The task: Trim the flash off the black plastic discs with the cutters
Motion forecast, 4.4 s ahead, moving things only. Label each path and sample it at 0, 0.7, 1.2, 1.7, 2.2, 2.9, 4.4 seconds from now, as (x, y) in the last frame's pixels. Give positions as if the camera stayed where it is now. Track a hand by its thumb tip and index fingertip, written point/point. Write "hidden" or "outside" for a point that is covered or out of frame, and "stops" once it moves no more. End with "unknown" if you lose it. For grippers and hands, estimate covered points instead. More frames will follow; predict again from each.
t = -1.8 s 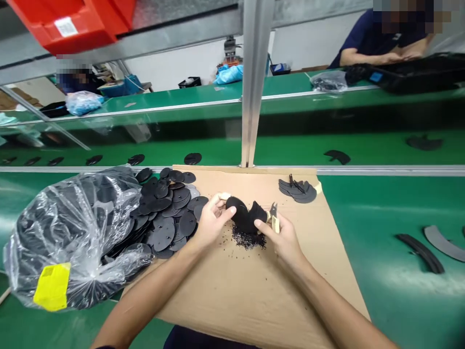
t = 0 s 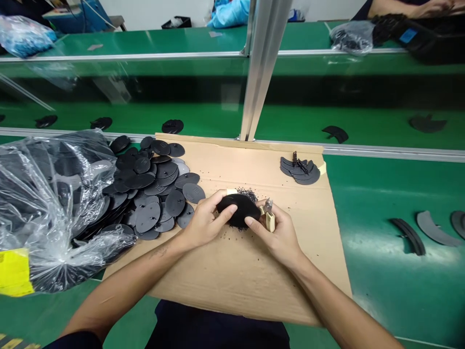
yellow-handled cutters: (269, 214) (262, 236) (260, 234) (258, 233) (261, 230) (260, 227) (253, 220)
black plastic disc: (234, 207) (230, 223) (229, 225) (231, 222) (232, 221) (225, 237) (229, 220)
curved black plastic piece: (243, 215) (240, 226) (239, 227) (239, 225) (241, 223) (235, 237) (234, 221)
left hand: (236, 206)/(238, 199) (240, 225)/(246, 213) (238, 226)/(244, 212) (236, 226)/(243, 211) (239, 224)/(242, 210) (237, 229)/(237, 226) (236, 224)/(241, 215)
right hand: (244, 214)/(250, 212) (251, 225)/(241, 221) (247, 226)/(238, 223) (244, 223)/(237, 222) (245, 221)/(239, 221) (240, 223)/(239, 226) (250, 216)/(242, 212)

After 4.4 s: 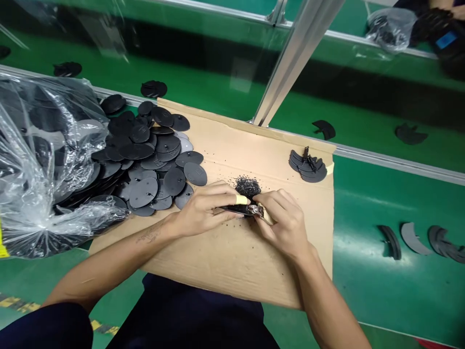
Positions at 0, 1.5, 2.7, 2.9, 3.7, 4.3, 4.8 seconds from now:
black plastic disc: (236, 208) (246, 209) (239, 205) (234, 209) (228, 163) (200, 94) (193, 89)
curved black plastic piece: (242, 210) (251, 212) (244, 207) (238, 210) (232, 168) (203, 96) (193, 91)
left hand: (243, 213)/(250, 206) (236, 202)/(244, 200) (243, 209)/(249, 202) (241, 203)/(247, 199) (224, 148)/(227, 151) (201, 99)/(196, 91) (245, 123)/(236, 125)
right hand: (256, 206)/(248, 201) (258, 206)/(251, 205) (267, 203)/(256, 202) (269, 195)/(258, 193) (261, 200)/(256, 197) (265, 201)/(259, 200) (261, 205)/(253, 201)

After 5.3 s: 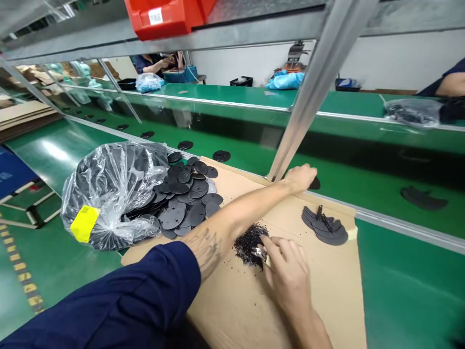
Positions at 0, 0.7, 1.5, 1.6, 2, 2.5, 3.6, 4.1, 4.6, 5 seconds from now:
yellow-handled cutters: (262, 253) (284, 254) (299, 258) (297, 257) (292, 256) (277, 257) (270, 260) (270, 267) (266, 266) (263, 268)
curved black plastic piece: (314, 182) (270, 239) (274, 241) (270, 243) (269, 247) (257, 250) (251, 250) (250, 249) (248, 250) (247, 250)
black plastic disc: hidden hidden (244, 199) (247, 221) (247, 228) (243, 240) (242, 241) (240, 242) stops
left hand: (310, 176)/(319, 177) (227, 178)/(222, 181) (238, 197)/(241, 197) (242, 217)/(249, 218) (236, 228)/(251, 229) (244, 237)/(246, 227) (245, 236)/(247, 236) (249, 247)/(254, 240) (247, 250)/(250, 242) (247, 250)/(250, 241)
right hand: (272, 249)/(260, 235) (268, 242)/(271, 244) (274, 240)/(287, 260) (273, 241)/(281, 257) (269, 242)/(268, 234) (252, 248)/(258, 251) (249, 249)/(254, 251) (255, 251)/(253, 251) (253, 253)/(249, 249) (254, 254)/(247, 251)

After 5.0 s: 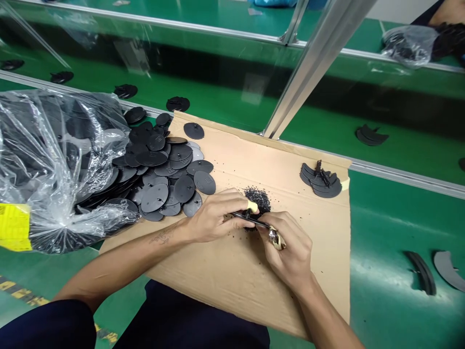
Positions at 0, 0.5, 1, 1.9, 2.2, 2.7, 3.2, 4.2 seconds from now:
yellow-handled cutters: (275, 238) (275, 240) (282, 237) (281, 247) (286, 241) (268, 226) (267, 223) (298, 233)
curved black plastic piece: (254, 222) (255, 225) (254, 222) (248, 241) (252, 223) (248, 223) (248, 221) (255, 222)
black plastic disc: (243, 217) (244, 222) (243, 218) (239, 241) (242, 217) (241, 220) (241, 219) (250, 218)
left hand: (257, 224)/(258, 213) (257, 229)/(256, 219) (257, 230)/(261, 215) (257, 228)/(256, 234) (257, 226)/(259, 214) (255, 230)/(260, 218) (257, 228)/(258, 218) (239, 210)/(251, 212)
right hand: (261, 224)/(256, 223) (261, 227)/(254, 225) (262, 223)/(259, 218) (260, 233)/(258, 234) (265, 227)/(262, 224) (268, 219)/(257, 211) (279, 221)/(263, 213) (275, 218)/(270, 211)

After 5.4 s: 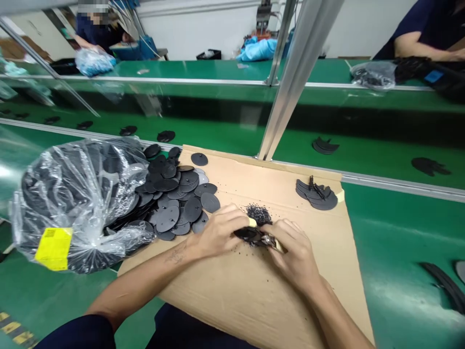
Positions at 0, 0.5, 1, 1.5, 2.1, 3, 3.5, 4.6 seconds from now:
yellow-handled cutters: (270, 241) (272, 234) (267, 237) (266, 237) (264, 239) (257, 247) (249, 256) (305, 228)
curved black plastic piece: (251, 236) (236, 176) (221, 154) (211, 142) (208, 141) (194, 142) stops
black plastic disc: (247, 234) (235, 173) (220, 153) (210, 140) (207, 140) (194, 141) stops
curved black plastic piece: (325, 146) (325, 146) (325, 146) (325, 146) (325, 146) (325, 146) (326, 145) (280, 232)
left hand: (248, 227)/(252, 225) (232, 167)/(233, 170) unknown
right hand: (268, 233)/(261, 229) (273, 229)/(266, 223) (272, 234)/(263, 228) (270, 233)/(263, 228) (262, 234)/(258, 223) (270, 239)/(256, 235) (260, 245)/(256, 248) (282, 223)/(282, 223)

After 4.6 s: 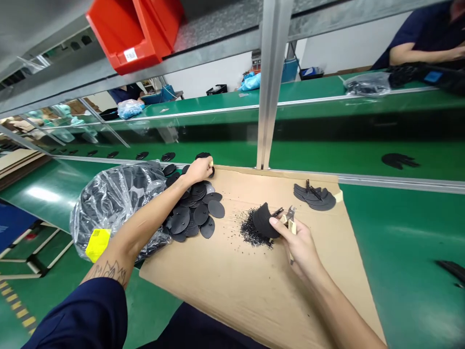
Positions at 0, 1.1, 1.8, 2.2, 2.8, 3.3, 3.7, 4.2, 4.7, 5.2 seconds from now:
yellow-handled cutters: (291, 221) (277, 228) (276, 231) (276, 235) (266, 242) (267, 243) (268, 242) (268, 241) (261, 239) (265, 237)
curved black plastic piece: (264, 221) (247, 229) (248, 230) (246, 228) (241, 226) (244, 227) (244, 225) (241, 225) (241, 229) (245, 230)
black plastic disc: (210, 172) (240, 218) (247, 229) (245, 229) (241, 233) (244, 234) (243, 231) (239, 232) (240, 237) (243, 238)
left hand: (210, 168)/(215, 165) (243, 220)/(244, 206) (248, 229)/(253, 212) (248, 228)/(251, 210) (247, 232)/(250, 224) (245, 232)/(250, 226) (247, 231)/(251, 223) (248, 233)/(248, 226) (252, 242)/(253, 233) (252, 240)/(252, 234)
right hand: (270, 216)/(274, 221) (253, 225)/(260, 227) (253, 225)/(259, 231) (255, 227)/(258, 229) (253, 236)/(247, 230) (254, 236)/(247, 231) (252, 234)/(247, 231) (254, 234)/(250, 230) (259, 231)/(253, 226) (272, 228)/(264, 230)

